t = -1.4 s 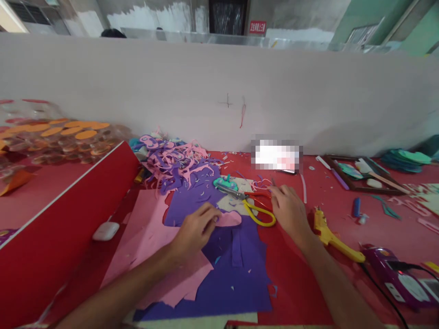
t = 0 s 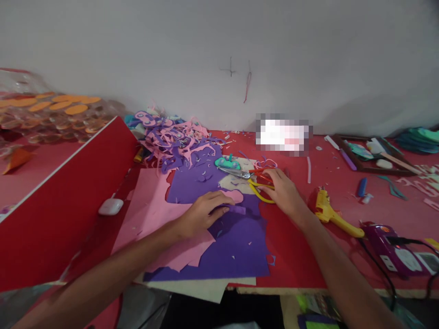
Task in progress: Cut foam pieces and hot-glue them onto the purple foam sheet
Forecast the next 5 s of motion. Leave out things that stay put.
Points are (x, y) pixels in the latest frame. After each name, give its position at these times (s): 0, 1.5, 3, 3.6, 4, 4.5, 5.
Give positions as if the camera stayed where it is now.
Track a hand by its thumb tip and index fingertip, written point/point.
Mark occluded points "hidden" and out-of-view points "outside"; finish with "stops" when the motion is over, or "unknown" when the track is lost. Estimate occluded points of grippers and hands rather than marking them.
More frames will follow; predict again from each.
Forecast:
scissors with yellow and red handles: (250, 179) (264, 176) (267, 183) (266, 182) stops
small purple foam strip: (237, 209) (233, 145) (263, 150) (261, 150) (257, 150) stops
left hand: (227, 207)/(234, 206) (232, 151)/(226, 156) (258, 153)/(254, 160) (258, 153)/(253, 160) (253, 148)/(247, 161) stops
right hand: (260, 184)/(262, 175) (260, 189)/(254, 192) (264, 196)/(251, 197) (261, 195)/(254, 201) (261, 197)/(254, 202) (260, 196)/(255, 201) (258, 197)/(249, 195)

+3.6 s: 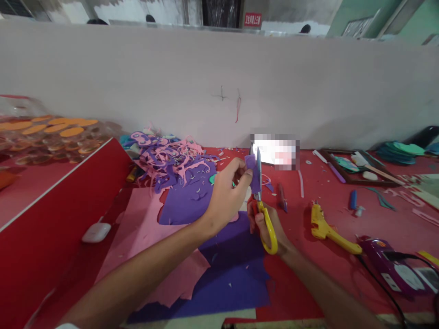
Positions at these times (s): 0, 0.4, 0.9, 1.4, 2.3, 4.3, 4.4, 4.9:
small purple foam strip: (252, 170) (249, 171) (249, 171) (248, 172) (249, 172) (244, 159) (244, 158) (239, 159)
left hand: (250, 172)/(246, 179) (246, 168)/(240, 180) (245, 167)/(239, 179) (246, 169)/(239, 180) (245, 169)/(239, 180) (238, 159)/(240, 166) (238, 159)/(240, 165) (235, 157)/(236, 164)
right hand: (257, 214)/(250, 220) (256, 216)/(250, 221) (255, 216)/(251, 219) (254, 216)/(245, 213) (254, 216)/(249, 217) unknown

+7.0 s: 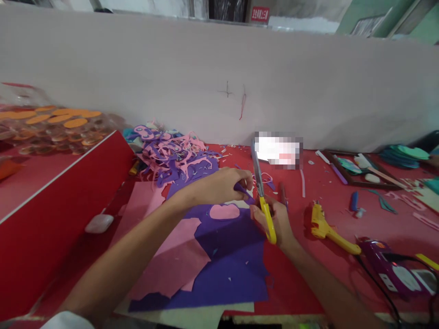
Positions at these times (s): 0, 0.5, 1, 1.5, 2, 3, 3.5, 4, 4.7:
scissors with yellow and red handles: (262, 196) (274, 198) (284, 192) (261, 200) (264, 198) (261, 200) stops
small purple foam strip: (244, 192) (248, 185) (256, 177) (243, 155) (245, 153) (249, 152) (247, 153) (248, 151) (250, 149)
left hand: (244, 195)/(250, 193) (256, 191)/(253, 185) (264, 193)/(261, 198) (254, 165)/(244, 182) (250, 165)/(242, 175) (253, 164)/(242, 179) (252, 166)/(244, 182) (251, 163)/(243, 178) (249, 161)/(240, 175)
right hand: (248, 205)/(255, 210) (256, 204)/(260, 206) (272, 202)/(262, 205) (261, 214)/(245, 211) (264, 210)/(247, 209) (259, 213)/(249, 214) (260, 212)/(251, 215) (259, 212)/(253, 217) (257, 212)/(255, 218)

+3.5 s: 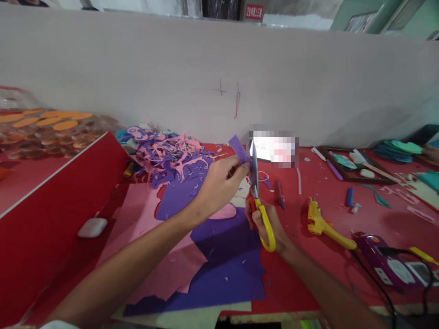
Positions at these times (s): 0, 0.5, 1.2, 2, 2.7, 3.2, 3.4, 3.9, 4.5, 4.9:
small purple foam strip: (241, 153) (242, 150) (244, 148) (243, 148) (247, 147) (251, 154) (250, 156) (249, 158) (241, 164) (238, 162)
left hand: (246, 165)/(239, 182) (245, 163)/(237, 178) (243, 161)/(234, 175) (241, 159)/(232, 173) (238, 157)/(230, 171) (242, 163)/(235, 176) (242, 163)/(235, 177) (240, 162)/(234, 174) (237, 165)/(232, 175) (238, 162)/(235, 171)

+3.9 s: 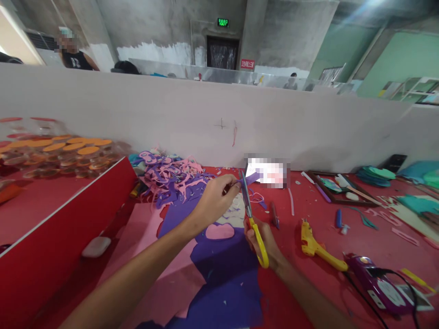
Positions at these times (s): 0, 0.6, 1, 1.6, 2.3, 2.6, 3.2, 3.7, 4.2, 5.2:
scissors with yellow and red handles: (250, 218) (249, 217) (249, 217) (250, 217) (250, 217) (251, 217) (251, 217) (252, 218) (251, 218) (260, 217)
small purple foam strip: (246, 181) (240, 186) (237, 185) (238, 186) (237, 182) (240, 184) (240, 183) (240, 183) (238, 181) (246, 194)
left hand: (239, 184)/(234, 195) (236, 187)/(232, 195) (237, 184)/(235, 191) (237, 185)/(233, 193) (235, 183)/(234, 189) (237, 186)/(235, 192) (236, 186)/(235, 193) (237, 184)/(236, 191) (235, 182)/(235, 189) (246, 195)/(243, 198)

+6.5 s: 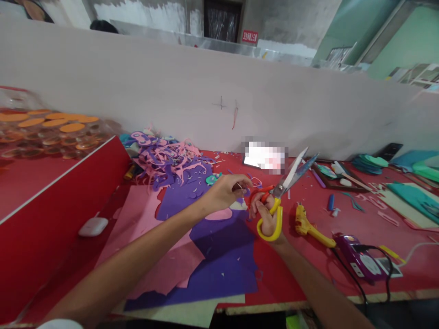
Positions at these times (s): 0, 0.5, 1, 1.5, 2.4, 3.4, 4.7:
scissors with yellow and red handles: (276, 196) (270, 197) (263, 200) (263, 200) (251, 200) stops
small purple foam strip: (246, 192) (250, 198) (250, 198) (239, 198) (241, 167) stops
left hand: (243, 191)/(251, 189) (245, 201)/(253, 198) (248, 202)/(252, 201) (238, 198)/(253, 195) (241, 167)/(236, 173) (237, 169)/(234, 174) (236, 168)/(234, 173)
right hand: (256, 199)/(256, 206) (252, 200)/(251, 206) (246, 201)/(248, 200) (246, 203)/(251, 207) (250, 209)/(242, 214) (249, 210)/(242, 215) (246, 209)/(246, 217)

